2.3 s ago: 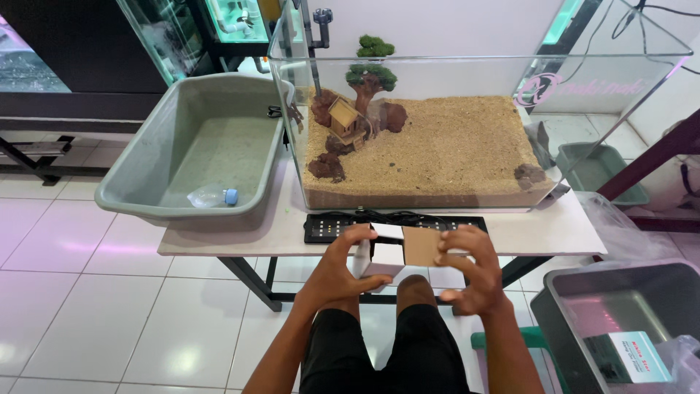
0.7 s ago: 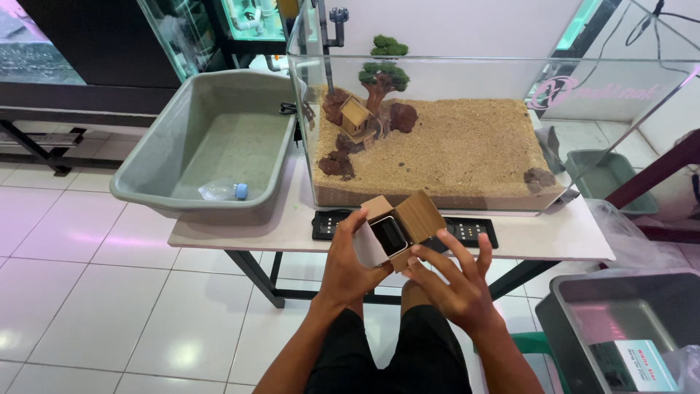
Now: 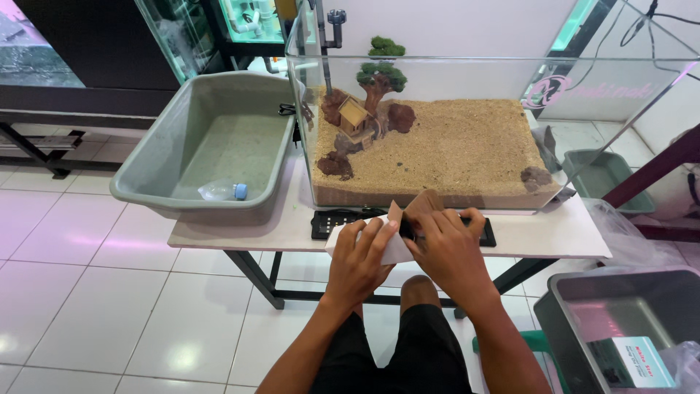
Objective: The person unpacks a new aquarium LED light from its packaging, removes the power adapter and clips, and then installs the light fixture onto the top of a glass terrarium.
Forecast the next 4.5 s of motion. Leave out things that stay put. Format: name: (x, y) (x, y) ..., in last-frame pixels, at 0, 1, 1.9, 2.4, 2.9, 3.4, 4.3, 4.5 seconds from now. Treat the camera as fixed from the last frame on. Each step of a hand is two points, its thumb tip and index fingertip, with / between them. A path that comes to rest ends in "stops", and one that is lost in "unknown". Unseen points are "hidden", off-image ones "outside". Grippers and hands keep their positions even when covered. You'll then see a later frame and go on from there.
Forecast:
small white cardboard box: (370, 243) (421, 237) (478, 229) (474, 237) (451, 235) (439, 237) (348, 225) (348, 228)
wire mounting bracket with black clip: (408, 229) (482, 233) (528, 231) (528, 238) (531, 232) stops
left hand: (394, 244)/(396, 220) (431, 253)/(446, 208) (484, 261)/(485, 195) (477, 268)/(483, 201) (451, 267)/(455, 201) (436, 256)/(446, 210) (355, 247)/(375, 209) (350, 254)/(374, 211)
right hand: (400, 238)/(417, 223) (505, 228)/(502, 209) (576, 246)/(561, 233) (565, 217)/(550, 250) (559, 205)/(557, 230) (488, 233)/(491, 228) (388, 238)/(386, 244) (377, 253)/(380, 252)

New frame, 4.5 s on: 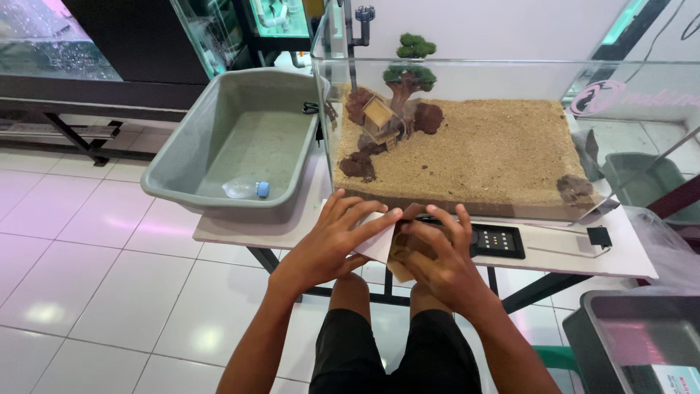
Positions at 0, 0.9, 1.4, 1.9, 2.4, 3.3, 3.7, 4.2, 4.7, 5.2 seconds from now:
small white cardboard box: (370, 233) (380, 218) (342, 212) (337, 236) (358, 232) (362, 237) (356, 237) (348, 234) (354, 235) (345, 230)
wire mounting bracket with black clip: hidden hidden (414, 248) (415, 233) (404, 226) (385, 208) (376, 207) (364, 204) stops
left hand: (371, 260)/(397, 218) (351, 216)/(367, 195) (298, 206)/(335, 192) (306, 228)/(353, 216) (319, 235)/(400, 210) (320, 237)/(387, 215) (315, 237)/(376, 213) (309, 236)/(346, 204) (318, 245)/(350, 206) (307, 235)/(342, 202)
right hand: (399, 260)/(402, 260) (394, 260)/(420, 236) (417, 263)/(425, 269) (445, 258)/(450, 262) (412, 271)/(414, 277) (393, 301)/(433, 239) (426, 283)/(438, 244) (409, 292)/(422, 237) (396, 272)/(399, 260) (398, 305)/(419, 274)

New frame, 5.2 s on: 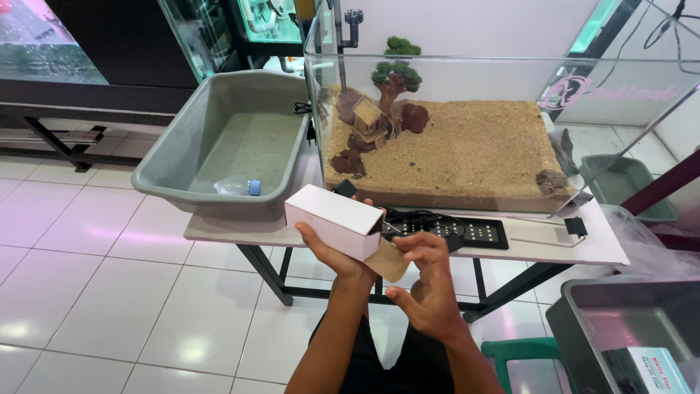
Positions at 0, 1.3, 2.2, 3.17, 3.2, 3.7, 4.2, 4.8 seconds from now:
small white cardboard box: (336, 222) (338, 222) (343, 220) (361, 217) (362, 217) (367, 212) (396, 217) (470, 216)
wire mounting bracket with black clip: (352, 196) (351, 196) (355, 193) (379, 197) (381, 197) (374, 185) (374, 234) (436, 221)
left hand: (299, 227)/(333, 195) (300, 224)/(345, 202) (306, 212)/(344, 199) (325, 201)/(362, 197) (327, 199)/(365, 197) (344, 200)/(372, 194) (329, 212)/(365, 189) (407, 197)/(418, 183)
right hand: (389, 288)/(408, 258) (379, 263)/(374, 245) (389, 250)/(387, 227) (388, 243)/(395, 233) (388, 243)/(396, 235) (385, 253)/(401, 214) (425, 244)/(428, 216) (482, 257)/(506, 219)

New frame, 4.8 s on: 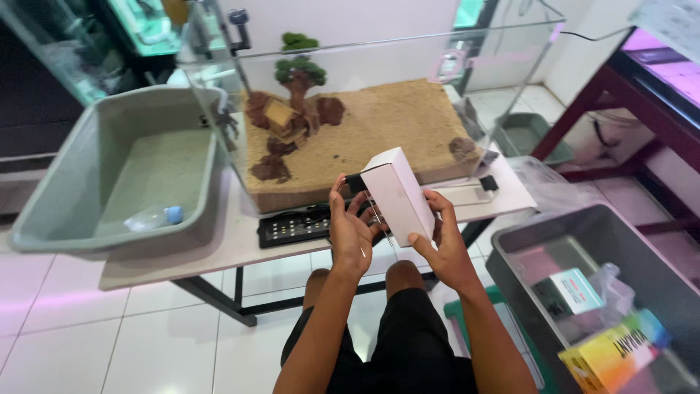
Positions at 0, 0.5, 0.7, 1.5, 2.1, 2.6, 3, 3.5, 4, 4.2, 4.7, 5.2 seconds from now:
small white cardboard box: (398, 198) (469, 201) (502, 210) (609, 274) (655, 351) (679, 337) (679, 337) (679, 337) (679, 337) hidden hidden hidden
wire mounting bracket with black clip: (367, 210) (436, 205) (470, 207) (586, 260) (602, 289) (596, 283) (560, 242) (475, 204) (407, 199) (370, 202) (314, 216) (295, 223)
left hand: (334, 193)/(343, 176) (419, 180)/(428, 171) (459, 185)/(466, 176) (588, 244)/(591, 225) (612, 278)/(619, 265) (606, 273)/(616, 264) (558, 231)/(546, 202) (472, 209)/(456, 180) (405, 211)/(382, 178) (376, 219)/(351, 185) (313, 228)/(279, 202) (290, 232)/(260, 215)
right hand: (413, 235)/(428, 194) (474, 241)/(508, 197) (511, 247)/(550, 211) (620, 307)/(656, 291) (654, 353)/(690, 366) (631, 324)/(683, 315) (548, 266)/(577, 235) (493, 211)/(510, 185) (471, 197)/(480, 178) (472, 195)/(483, 174) (349, 242)/(344, 208) (352, 250)/(344, 206)

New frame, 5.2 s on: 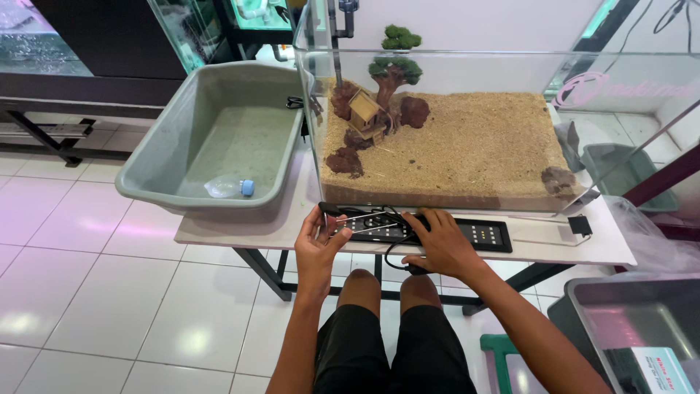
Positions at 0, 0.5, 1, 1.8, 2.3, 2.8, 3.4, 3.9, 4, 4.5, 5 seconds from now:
wire mounting bracket with black clip: (355, 222) (340, 220) (304, 217) (297, 240) (308, 237) (308, 238) (314, 234) (322, 233) (324, 232) stops
black LED light bar with cable: (416, 231) (420, 240) (437, 245) (464, 248) (469, 249) (470, 248) (473, 248) (481, 251) stops
left hand: (350, 231)/(323, 205) (336, 229)/(310, 203) (279, 224)/(268, 187) (267, 266)/(250, 202) (279, 260)/(264, 197) (280, 260)/(265, 200) (288, 255)/(274, 198) (300, 251)/(287, 195) (300, 252)/(289, 194) (303, 250)/(289, 191) (311, 251)/(297, 190)
right hand: (404, 260)/(405, 213) (405, 259)/(403, 220) (454, 257)/(432, 222) (492, 266)/(474, 223) (497, 269)/(477, 223) (495, 268)/(475, 224) (498, 267)/(477, 224) (508, 271)/(484, 227) stops

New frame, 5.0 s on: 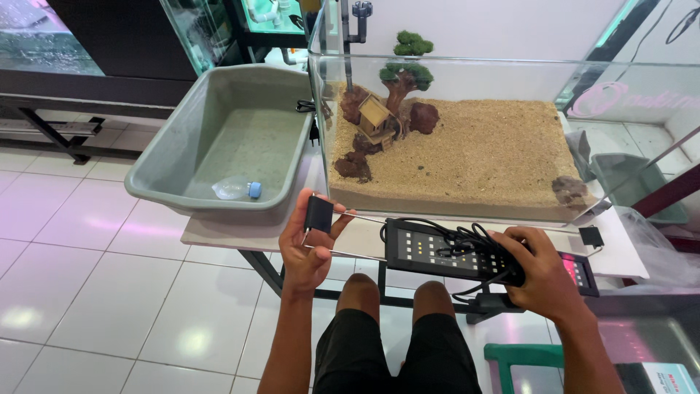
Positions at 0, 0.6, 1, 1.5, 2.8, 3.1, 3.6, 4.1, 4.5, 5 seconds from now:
wire mounting bracket with black clip: (340, 233) (342, 224) (349, 225) (357, 225) (359, 217) (363, 218) (366, 217) (366, 216) (367, 212) (353, 218)
black LED light bar with cable: (489, 258) (484, 259) (487, 261) (496, 261) (506, 259) (509, 261) (510, 261) (506, 257) (506, 257) (495, 259)
left hand: (323, 254)/(309, 192) (367, 247)/(313, 186) (382, 251)/(327, 188) (387, 254)/(337, 191) (369, 213)/(337, 182) (366, 217)/(348, 194) (357, 197)/(355, 188) (343, 189)/(349, 192) (314, 196)/(334, 174) (356, 207)/(356, 207)

